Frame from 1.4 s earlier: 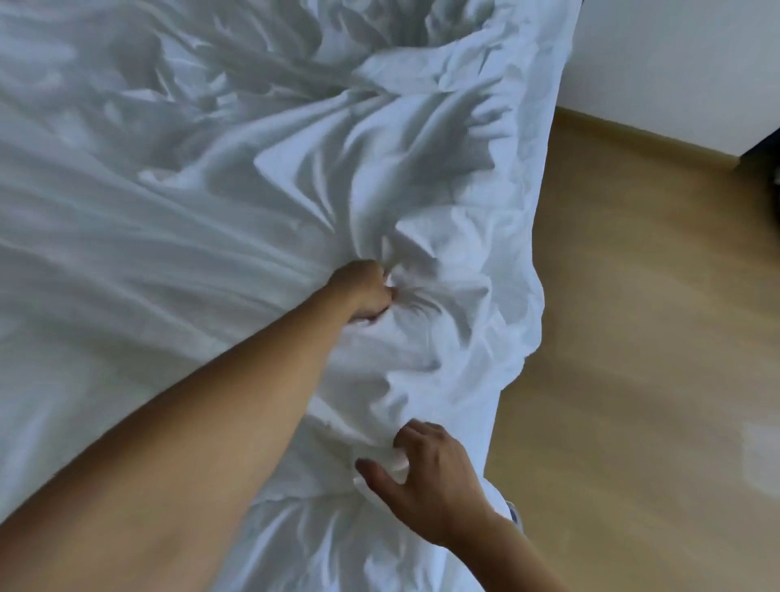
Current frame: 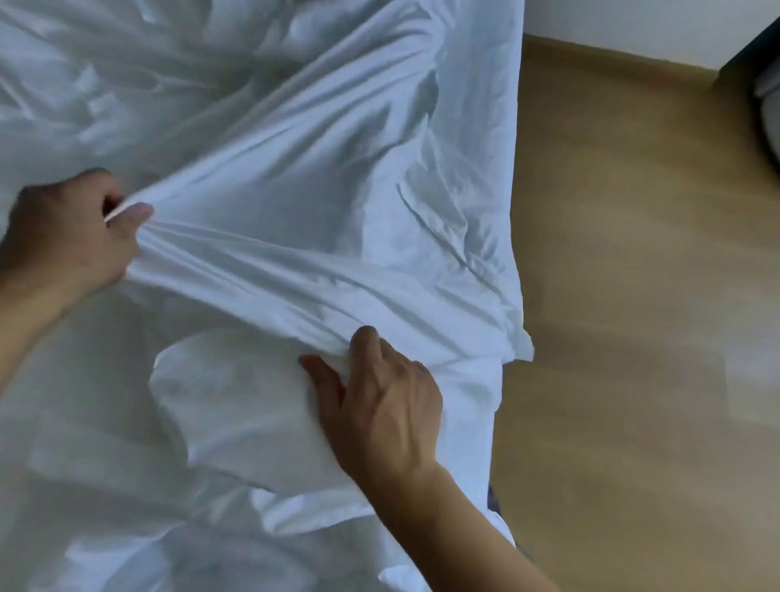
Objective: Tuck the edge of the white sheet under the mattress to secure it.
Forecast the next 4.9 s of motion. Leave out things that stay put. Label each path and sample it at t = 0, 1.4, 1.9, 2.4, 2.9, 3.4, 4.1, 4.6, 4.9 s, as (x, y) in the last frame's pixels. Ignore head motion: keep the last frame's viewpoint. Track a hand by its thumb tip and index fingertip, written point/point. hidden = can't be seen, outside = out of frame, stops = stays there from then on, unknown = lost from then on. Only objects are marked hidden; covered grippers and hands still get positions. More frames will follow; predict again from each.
white sheet (duvet cover): (305, 207) (84, 118) (156, 89) (206, 132) (246, 151) (288, 87) (331, 40) (329, 61) (369, 61)
left hand: (142, 201)/(107, 216) (32, 493)/(75, 455) (330, 401)/(313, 362) (312, 347)/(304, 355) (270, 356)/(276, 376) (392, 326)/(365, 305) (442, 152)/(409, 140) (413, 149)/(388, 138) (418, 145)/(395, 129)
right hand: (309, 352)/(358, 368) (290, 457)/(342, 413) (361, 448)/(382, 483) outside/(277, 569) (356, 226)/(356, 228) (403, 206)/(398, 205) (457, 72)/(428, 55) (412, 89)/(385, 77) (432, 77)/(401, 84)

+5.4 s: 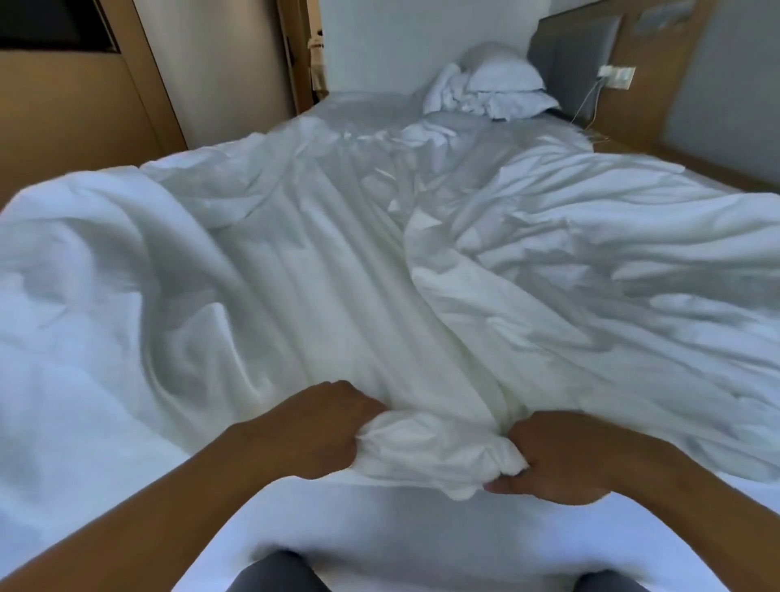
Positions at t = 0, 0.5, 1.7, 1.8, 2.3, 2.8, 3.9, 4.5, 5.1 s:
white sheet (duvet cover): (402, 281) (379, 285) (311, 298) (302, 295) (284, 295) (279, 303) (271, 307) (219, 290) (191, 305)
left hand: (342, 437)/(374, 439) (332, 457)/(364, 431) (212, 386)/(215, 362) (215, 363)/(194, 369) (245, 345)/(228, 326) (175, 311)/(182, 302) (218, 340)/(202, 364) (214, 329)/(217, 350) (138, 431)/(110, 437)
right hand: (480, 491)/(535, 491) (461, 350)/(491, 325) (348, 324)/(365, 327) (351, 337)/(369, 337) (306, 335)/(314, 336) (321, 347)/(329, 353) (322, 360)/(321, 366) (205, 367)/(225, 355) (234, 327)/(249, 351)

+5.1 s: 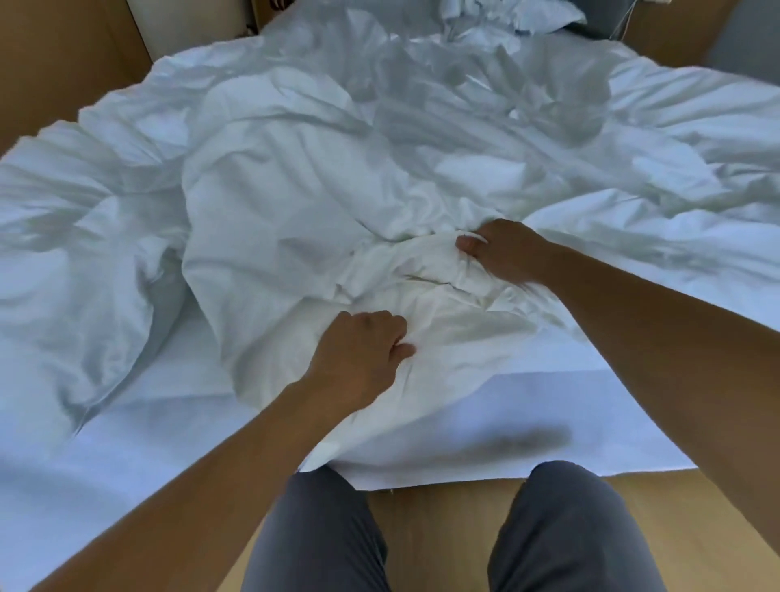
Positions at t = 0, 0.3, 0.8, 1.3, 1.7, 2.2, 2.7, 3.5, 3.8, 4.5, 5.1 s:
white sheet (duvet cover): (439, 207) (456, 196) (459, 199) (458, 193) (444, 199) (441, 192) (407, 187) (396, 185) (405, 166) (378, 153) (396, 156)
white padded duvet: (91, 256) (91, 256) (91, 256) (91, 256) (91, 256) (91, 256) (91, 256) (0, 146) outside outside (25, 150)
left hand: (413, 338)/(387, 345) (342, 374)/(313, 374) (281, 310)/(262, 312) (229, 265)/(155, 270) (258, 288)/(227, 281) (208, 201)/(240, 213) (299, 182)/(283, 165) (238, 216)/(230, 204) (270, 213)/(275, 210) (286, 201)/(289, 186) (271, 195)/(294, 196)
right hand: (459, 234)/(479, 259) (487, 208)/(502, 215) (464, 247)/(481, 235) (329, 252)/(330, 184) (360, 178)/(370, 182) (372, 173)/(387, 182) (377, 227)/(380, 241) (358, 170)/(364, 185) (349, 141)/(354, 205) (296, 115)/(305, 141) (314, 74)/(329, 117)

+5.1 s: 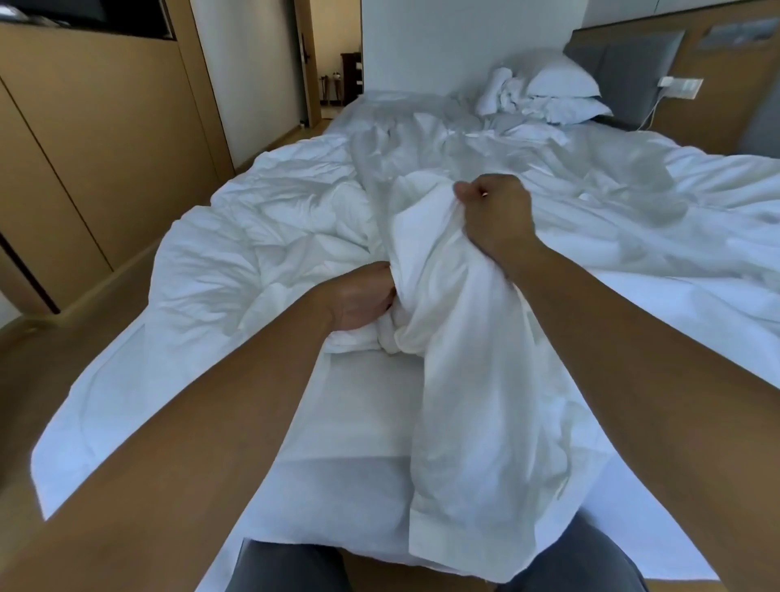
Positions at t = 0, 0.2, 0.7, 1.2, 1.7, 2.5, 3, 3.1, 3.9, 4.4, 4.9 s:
white sheet (duvet cover): (536, 244) (531, 248) (496, 261) (487, 255) (505, 260) (472, 257) (494, 268) (508, 272) (498, 269) (485, 278) (477, 281)
white padded duvet: (268, 244) (267, 254) (256, 263) (243, 257) (254, 237) (227, 241) (239, 257) (242, 258) (210, 262) (202, 280) (183, 313)
left hand: (418, 274)/(434, 275) (401, 335)/(392, 306) (293, 362)/(327, 322) (317, 361)/(355, 326) (373, 246)/(363, 264) (326, 257)/(338, 267) (406, 348)/(396, 292) (407, 346)/(395, 304) (282, 326)/(298, 302) (330, 326)/(344, 305) (375, 317)/(383, 305)
right hand: (466, 181)/(473, 212) (485, 239)/(501, 245) (436, 299)/(435, 302) (354, 356)/(357, 354) (355, 357)/(371, 355) (401, 281)/(411, 272) (415, 224)/(421, 237) (459, 203)/(467, 221) (495, 269)/(516, 261) (488, 241)/(497, 244) (388, 283)/(401, 296)

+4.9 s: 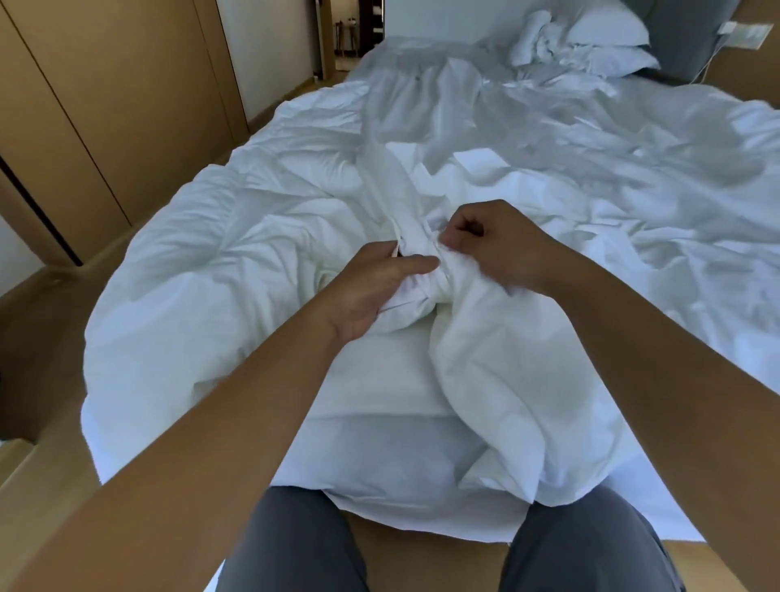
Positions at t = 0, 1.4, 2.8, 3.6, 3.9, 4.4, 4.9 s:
white sheet (duvet cover): (548, 232) (553, 234) (554, 235) (552, 233) (538, 222) (559, 192) (486, 181)
white padded duvet: (232, 256) (250, 269) (245, 263) (247, 239) (263, 222) (297, 185) (276, 165)
left hand: (431, 269)/(437, 257) (407, 256)/(409, 280) (462, 315)/(435, 325) (354, 321)/(352, 253) (396, 269)/(407, 264) (387, 309)/(385, 313) (408, 308)/(416, 286)
right hand: (445, 234)/(457, 249) (496, 262)/(500, 264) (486, 254)/(506, 253) (431, 273)/(461, 264) (454, 255)/(452, 275) (432, 330)/(432, 319) (436, 338)/(447, 343)

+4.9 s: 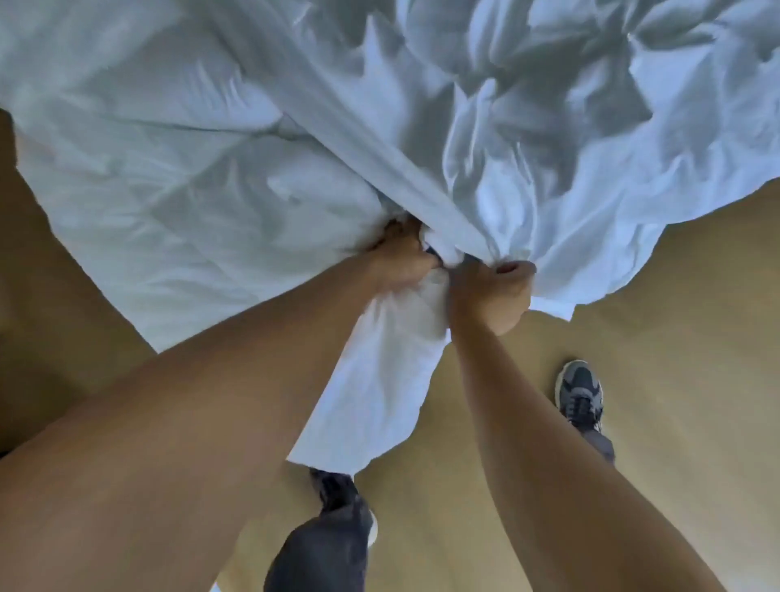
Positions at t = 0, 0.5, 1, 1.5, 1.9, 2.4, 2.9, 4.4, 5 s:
white sheet (duvet cover): (512, 122) (454, 130) (461, 67) (445, 26) (468, 42) (526, 16) outside outside (716, 23)
white padded duvet: (219, 207) (188, 236) (174, 138) (145, 121) (188, 134) (230, 129) (313, 104) (456, 47) (457, 43)
left hand: (447, 255)/(424, 208) (300, 367)/(300, 344) (329, 185)/(319, 167) (228, 296)/(185, 303) (370, 220)/(420, 194) (357, 132)/(368, 123) (431, 123)/(436, 79) (657, 41)/(630, 105) (682, 68)/(632, 81)
right hand: (487, 269)/(497, 268) (330, 336)/(337, 336) (437, 265)/(431, 267) (435, 206)/(449, 223) (450, 223)/(458, 218) (491, 203)/(494, 198) (580, 184)/(602, 143) (614, 144)/(598, 152) (588, 97)/(586, 95)

